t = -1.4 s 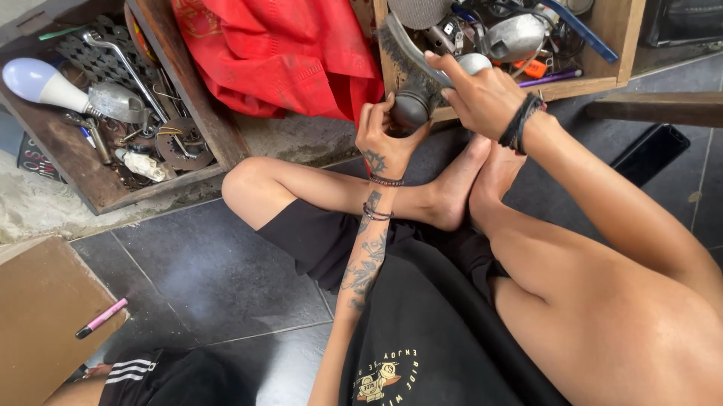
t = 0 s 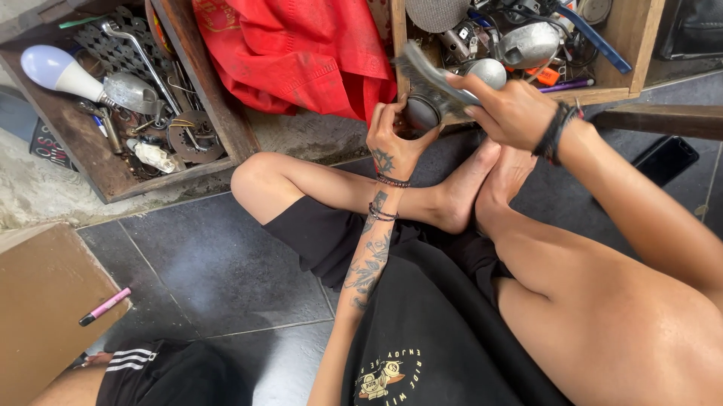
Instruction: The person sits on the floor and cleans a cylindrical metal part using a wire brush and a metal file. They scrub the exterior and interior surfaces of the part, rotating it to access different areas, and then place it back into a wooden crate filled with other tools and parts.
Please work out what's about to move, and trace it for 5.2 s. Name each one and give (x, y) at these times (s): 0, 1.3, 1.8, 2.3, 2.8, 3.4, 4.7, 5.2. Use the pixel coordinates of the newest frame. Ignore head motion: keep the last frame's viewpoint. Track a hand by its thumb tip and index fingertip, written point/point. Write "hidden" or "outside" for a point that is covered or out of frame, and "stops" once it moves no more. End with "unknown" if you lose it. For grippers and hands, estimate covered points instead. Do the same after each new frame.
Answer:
wire brush with red handle: (438, 81) (435, 66) (454, 66) (434, 91) (439, 72) (449, 64) (468, 49) (471, 53)
left hand: (439, 124)/(409, 107) (431, 132)/(398, 120) (439, 134)/(404, 106) (436, 131)/(401, 113) (431, 134)/(401, 112) (433, 128)/(398, 110) (428, 137)/(397, 109) (429, 135)/(396, 111)
right hand: (479, 108)/(455, 75) (465, 100)/(449, 62) (473, 106)/(469, 58) (453, 115)/(442, 87) (464, 104)/(452, 72) (467, 94)/(460, 61) (482, 91)/(484, 46) (483, 94)/(489, 49)

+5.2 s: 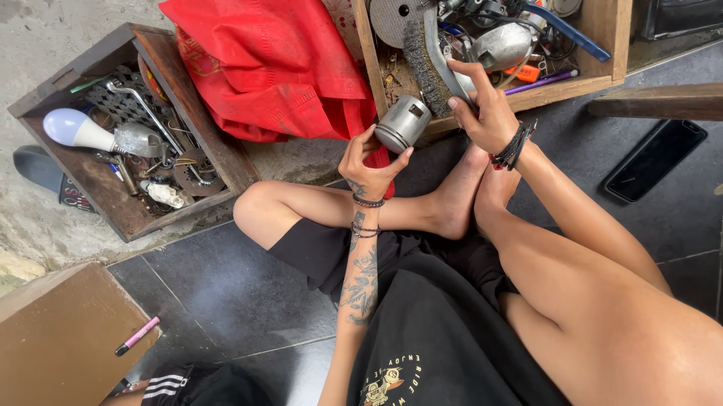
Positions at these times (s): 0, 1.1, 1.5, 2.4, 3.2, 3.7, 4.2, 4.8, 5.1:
wire brush with red handle: (438, 65) (430, 77) (431, 73) (401, 93) (409, 90) (642, 156) (613, 154) (429, 85) (419, 76)
left hand: (409, 147)/(374, 128) (418, 138)/(381, 122) (420, 132)/(383, 119) (418, 140)/(382, 130) (417, 142)/(384, 132) (415, 145)/(378, 128) (414, 140)/(377, 124) stops
right hand: (455, 102)/(454, 60) (444, 107)/(438, 78) (445, 104)/(439, 75) (429, 115)/(415, 93) (436, 117)/(426, 89) (621, 173)/(632, 180) (603, 182)/(613, 163) (451, 111)/(459, 109) (447, 100)/(452, 95)

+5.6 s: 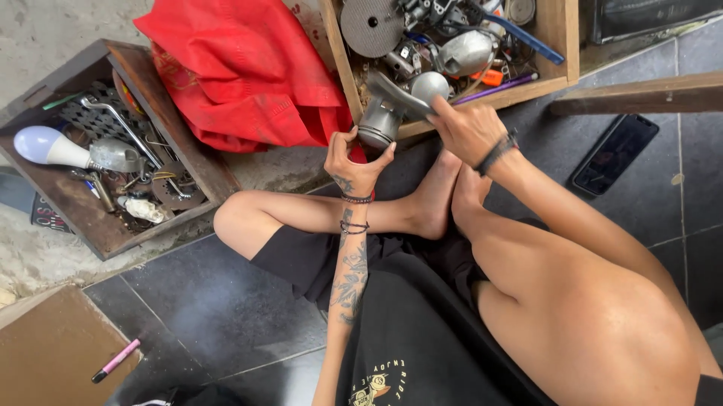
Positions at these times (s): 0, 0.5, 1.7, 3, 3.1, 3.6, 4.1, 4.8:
wire brush with red handle: (404, 98) (404, 94) (403, 104) (393, 85) (400, 102) (395, 85) (428, 32) (441, 63)
blue-handled file tool: (528, 39) (528, 39) (528, 39) (528, 39) (528, 39) (528, 39) (528, 39) outside
left hand: (397, 141)/(360, 136) (399, 141)/(359, 138) (401, 135)/(366, 120) (399, 134)/(366, 120) (400, 134)/(362, 119) (388, 132)/(358, 127) (375, 144)/(354, 131) (379, 150)/(349, 126)
right hand: (434, 117)/(438, 110) (433, 111)/(440, 105) (423, 133)/(433, 126) (421, 111)/(421, 99) (420, 127)/(426, 122) (417, 120)/(423, 109) (454, 70)/(462, 54) (539, 3)/outside

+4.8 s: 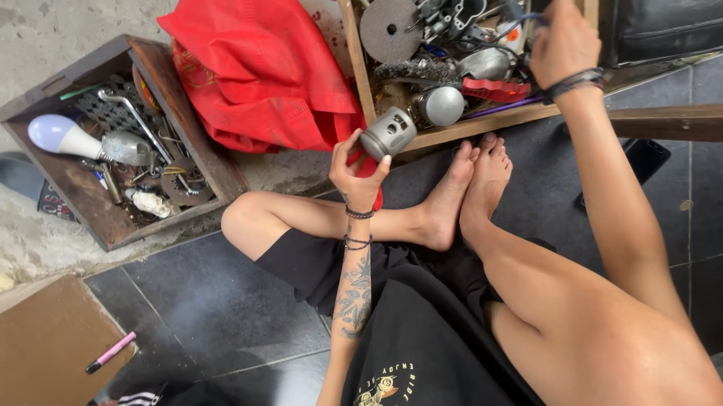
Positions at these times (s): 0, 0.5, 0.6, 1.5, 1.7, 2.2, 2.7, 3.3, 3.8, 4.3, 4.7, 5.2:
cylindrical metal piston: (387, 133) (388, 132) (389, 134) (386, 145) (388, 147) (395, 143) (379, 120) (351, 103) (362, 107) (377, 96) (399, 45) outside
wire brush with red handle: (452, 78) (452, 78) (452, 78) (452, 78) (452, 78) (452, 78) (452, 78) (452, 78) (452, 78) (453, 93) (523, 88) (650, 41)
blue-handled file tool: (525, 16) (420, 148) (419, 138) (429, 124) (450, 119) (429, 163) (589, 35) hidden hidden (562, 71) stops
domed silver metal cover: (486, 63) (486, 63) (486, 63) (486, 63) (486, 63) (486, 63) (486, 63) (486, 63) (486, 63) (486, 63) (486, 63) (501, 63)
left hand: (389, 158)/(362, 132) (396, 155)/(363, 137) (396, 157)/(364, 139) (403, 158)/(376, 125) (401, 158)/(379, 129) (410, 156)/(381, 124) (357, 129)/(375, 119) (347, 122)/(353, 109) (384, 140)/(350, 120) (389, 118)/(362, 95) (400, 63)/(394, 20) (490, 92)/(493, 46)
right hand: (552, 31)/(551, 14) (432, 150)/(427, 145) (435, 139)/(431, 135) (446, 139)/(438, 129) (462, 131)/(453, 125) (441, 169)/(434, 160) (578, 76)/(577, 25) (447, 182)/(474, 160) (468, 187)/(475, 145) (472, 110)/(475, 100) (559, 102)/(547, 111) (602, 84)/(597, 88)

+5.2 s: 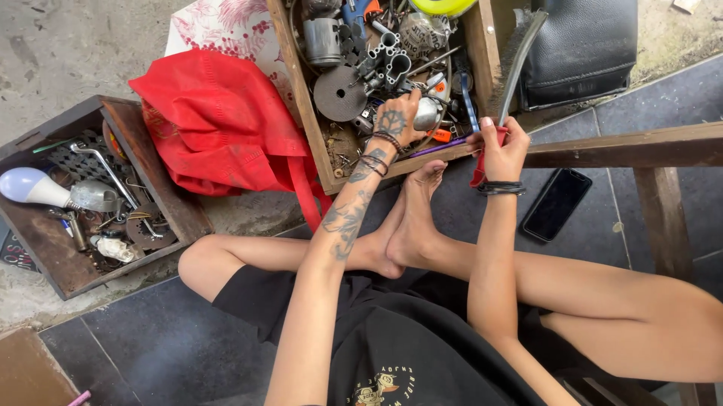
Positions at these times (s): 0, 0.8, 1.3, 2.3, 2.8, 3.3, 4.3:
wire brush with red handle: (509, 88) (375, 155) (358, 170) (362, 151) (396, 145) (371, 154) (427, 138)
domed silver metal cover: (424, 113) (328, 164) (325, 170) (327, 161) (338, 156) (346, 157) (354, 151)
left hand: (422, 136)/(416, 101) (350, 167)/(327, 145) (338, 173)/(335, 154) (348, 171)/(327, 143) (343, 169)/(336, 163) (347, 171)/(344, 168) (374, 164)/(347, 136)
right hand: (488, 120)/(487, 123) (387, 182)/(387, 165) (370, 201)/(368, 174) (378, 179)/(370, 150) (409, 174)/(409, 146) (379, 181)/(383, 146) (421, 166)/(438, 135)

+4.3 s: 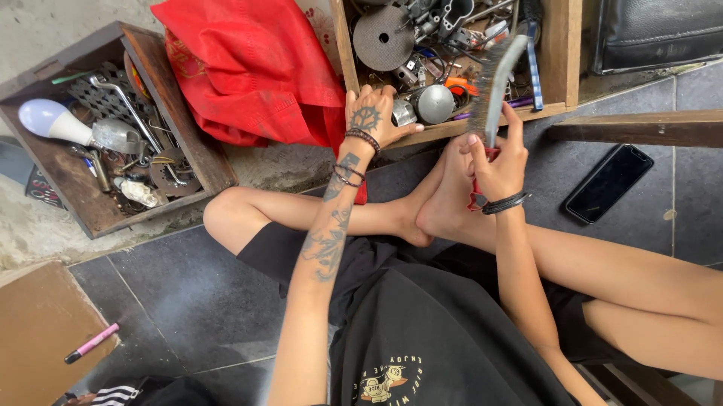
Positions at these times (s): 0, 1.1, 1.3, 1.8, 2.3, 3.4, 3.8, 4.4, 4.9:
wire brush with red handle: (491, 107) (477, 115) (477, 117) (456, 121) (398, 127) (390, 80) (396, 103) (414, 66) (393, 98)
domed silver metal cover: (398, 112) (368, 120) (365, 120) (376, 125) (363, 126) (377, 116) (372, 117) (377, 118) (380, 118)
left hand: (416, 128)/(389, 92) (370, 145)/(371, 88) (373, 151)/(373, 89) (392, 153)/(372, 100) (365, 134)/(351, 95) (367, 120)/(357, 91) (363, 126)/(349, 90) (358, 120)/(356, 90) (364, 114)/(359, 91)
right hand: (476, 139)/(502, 105) (471, 147)/(493, 115) (471, 150)/(492, 115) (461, 152)/(467, 120) (411, 159)/(412, 119) (411, 116)/(401, 76) (411, 132)/(408, 92) (431, 95)/(425, 54) (415, 134)/(406, 96)

